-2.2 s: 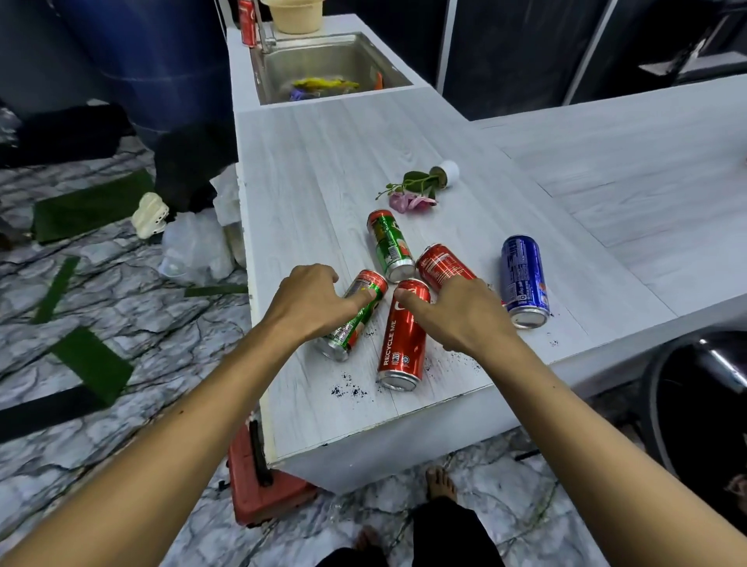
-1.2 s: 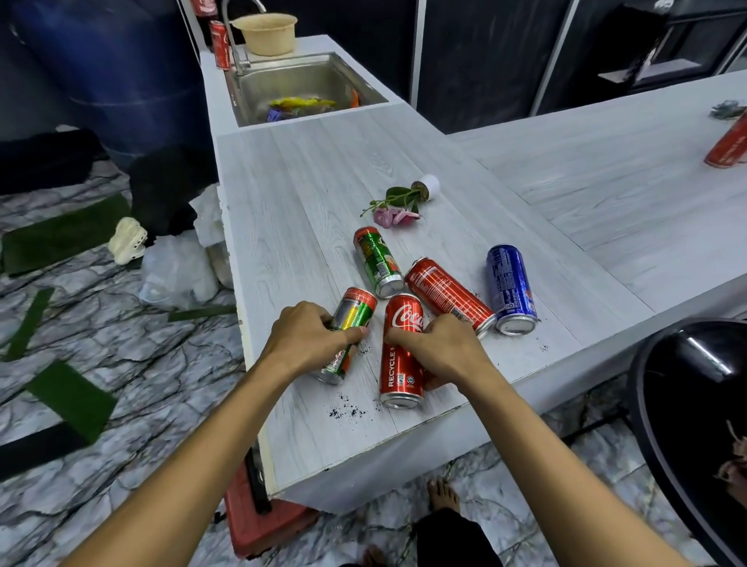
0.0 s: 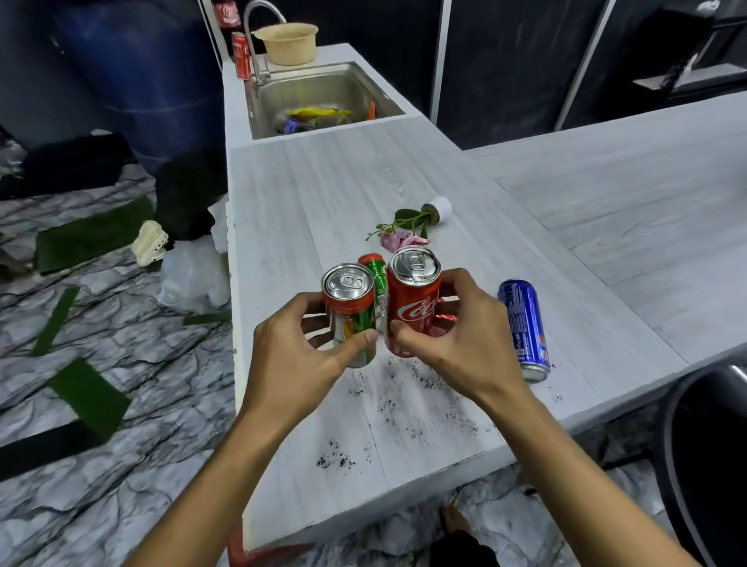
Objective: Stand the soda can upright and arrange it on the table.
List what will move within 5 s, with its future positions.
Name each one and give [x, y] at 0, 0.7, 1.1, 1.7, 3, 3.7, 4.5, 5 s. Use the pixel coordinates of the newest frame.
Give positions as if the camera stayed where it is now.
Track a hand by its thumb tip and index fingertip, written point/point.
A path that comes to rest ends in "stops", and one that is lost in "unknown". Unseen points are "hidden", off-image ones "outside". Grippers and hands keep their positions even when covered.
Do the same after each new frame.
green Milo can: [350, 313] [486, 215] [531, 189] [544, 159] [554, 157] stops
red Coca-Cola can: [413, 300] [534, 199] [571, 180] [580, 153] stops
left hand: [372, 333]/[339, 299] [508, 231]/[477, 203] [552, 202]/[521, 182] [563, 167]/[534, 153] [574, 163]/[541, 149] [576, 194]/[539, 180] [558, 233]/[540, 215] [531, 264]/[500, 242]
right hand: [391, 323]/[425, 281] [519, 222]/[540, 186] [562, 196]/[577, 171] [574, 160]/[588, 143] [582, 152]/[597, 139] [596, 181]/[609, 169] [581, 235]/[577, 217] [549, 273]/[553, 246]

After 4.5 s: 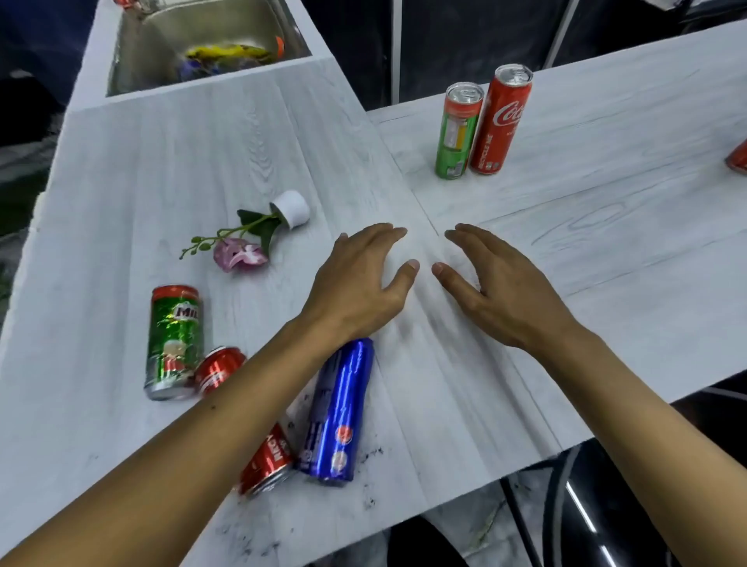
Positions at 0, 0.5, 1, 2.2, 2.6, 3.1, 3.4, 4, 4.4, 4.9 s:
red Coca-Cola can: [247, 423] [247, 423] [247, 423] [252, 418] [254, 391] [305, 339] [365, 288] [452, 196] [479, 152] [484, 147]
blue Pepsi can: [338, 409] [338, 409] [338, 409] [348, 393] [338, 382] [389, 321] [434, 272] [512, 192] [528, 154] [531, 142]
left hand: [412, 259]/[402, 226] [320, 334]/[303, 286] [244, 402]/[200, 346] [267, 396]/[230, 420] [264, 402]/[225, 358] [332, 368]/[270, 319] [390, 315]/[335, 267] [481, 220]/[433, 179] [508, 168]/[462, 133] [513, 158]/[464, 130]
right hand: [441, 264]/[452, 229] [348, 346]/[383, 289] [318, 398]/[379, 373] [303, 399]/[345, 411] [293, 406]/[343, 383] [350, 355]/[402, 305] [406, 300]/[449, 253] [495, 207]/[531, 173] [515, 165]/[548, 134] [518, 151]/[548, 124]

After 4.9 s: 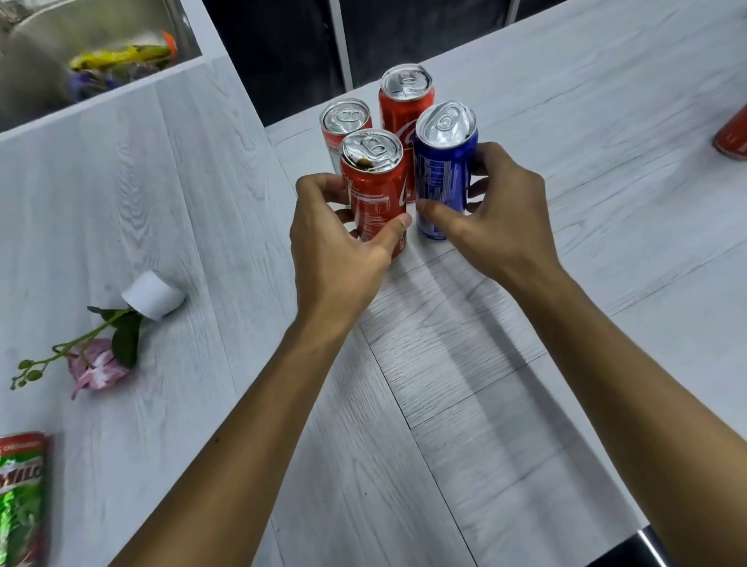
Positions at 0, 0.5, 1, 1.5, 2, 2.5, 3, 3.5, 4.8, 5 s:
green Milo can: [20, 500] [20, 500] [20, 500] [20, 500] [20, 500] [20, 500] [20, 500] [20, 500] outside outside
left hand: [411, 208]/[342, 175] [410, 208]/[345, 178] [404, 237]/[329, 198] [377, 318]/[353, 273] [300, 465]/[291, 391] outside/[91, 546] outside outside outside outside
right hand: [420, 194]/[461, 145] [420, 202]/[459, 152] [430, 222]/[476, 179] [422, 296]/[458, 249] [329, 465]/[358, 387] outside/[174, 528] outside outside outside outside

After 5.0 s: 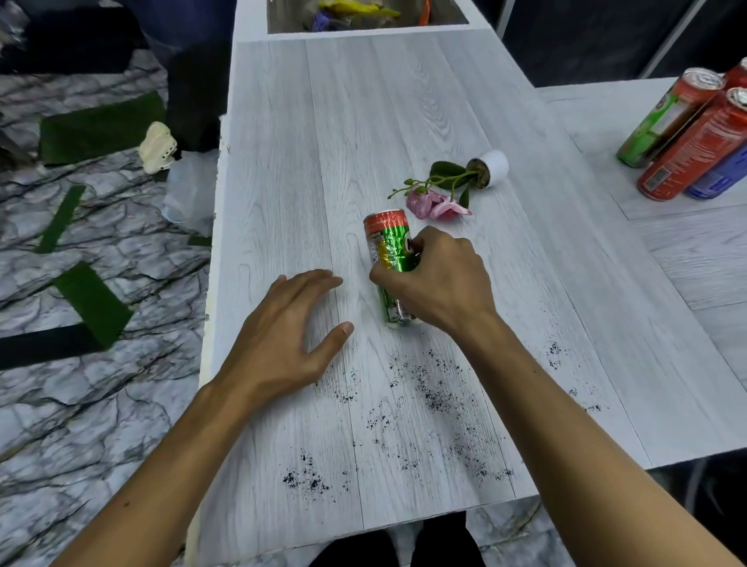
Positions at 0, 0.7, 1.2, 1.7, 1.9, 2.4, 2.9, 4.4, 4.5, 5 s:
green Milo can: [392, 267] [499, 265] [645, 270] outside outside outside outside outside stops
left hand: [348, 322]/[341, 279] [429, 306]/[420, 257] [577, 294]/[567, 245] [690, 277]/[679, 232] [711, 260]/[703, 215] [729, 229]/[715, 186] [729, 228]/[707, 189] [664, 265]/[648, 219] [637, 266]/[624, 220] [534, 270]/[516, 221]
right hand: [374, 266]/[408, 259] [481, 285]/[519, 246] [628, 289]/[669, 253] outside outside outside outside [700, 267]/[702, 233] [676, 268]/[680, 231] [564, 273]/[569, 228]

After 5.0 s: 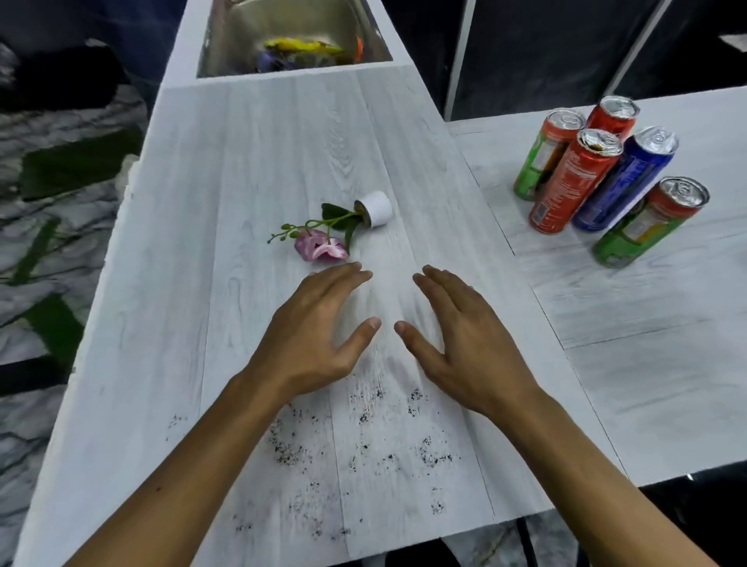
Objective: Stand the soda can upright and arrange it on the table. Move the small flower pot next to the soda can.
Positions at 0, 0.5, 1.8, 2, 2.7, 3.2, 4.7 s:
small white pot with pink flower: [343, 221] [343, 221] [346, 220] [352, 208] [460, 168] [474, 170] [472, 174]
left hand: [376, 320]/[368, 269] [343, 300]/[334, 254] [338, 297]/[331, 262] [340, 293]/[334, 260] [411, 271]/[403, 237] [434, 268]/[427, 233] [474, 262]/[462, 224]
right hand: [402, 323]/[420, 274] [374, 283]/[389, 234] [387, 218]/[369, 201] [382, 223]/[378, 198] [453, 197]/[474, 180] [464, 195]/[488, 182] [489, 255]/[489, 226]

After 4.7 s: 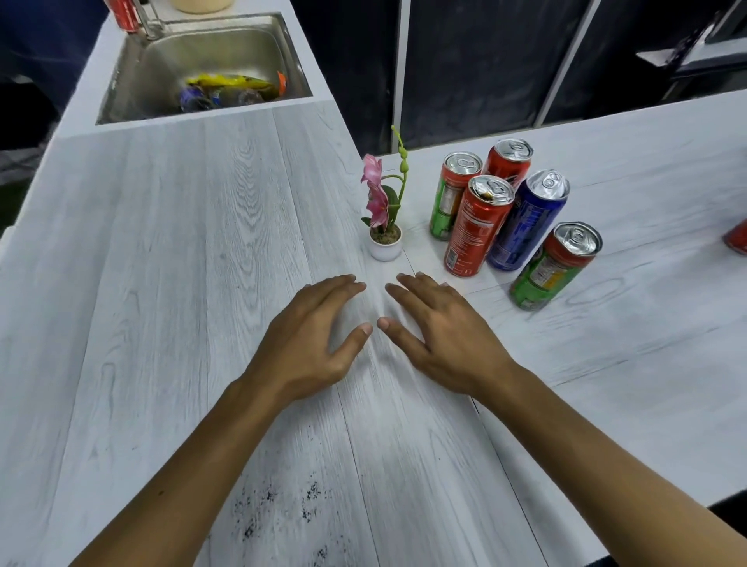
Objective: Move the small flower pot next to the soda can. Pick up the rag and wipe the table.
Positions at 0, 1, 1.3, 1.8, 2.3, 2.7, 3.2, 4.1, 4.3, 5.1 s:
left hand: [371, 327]/[361, 281] [434, 525]/[448, 448] outside/[517, 538] outside outside outside outside outside outside outside
right hand: [384, 319]/[391, 281] [477, 549]/[501, 477] outside outside outside outside outside outside outside outside

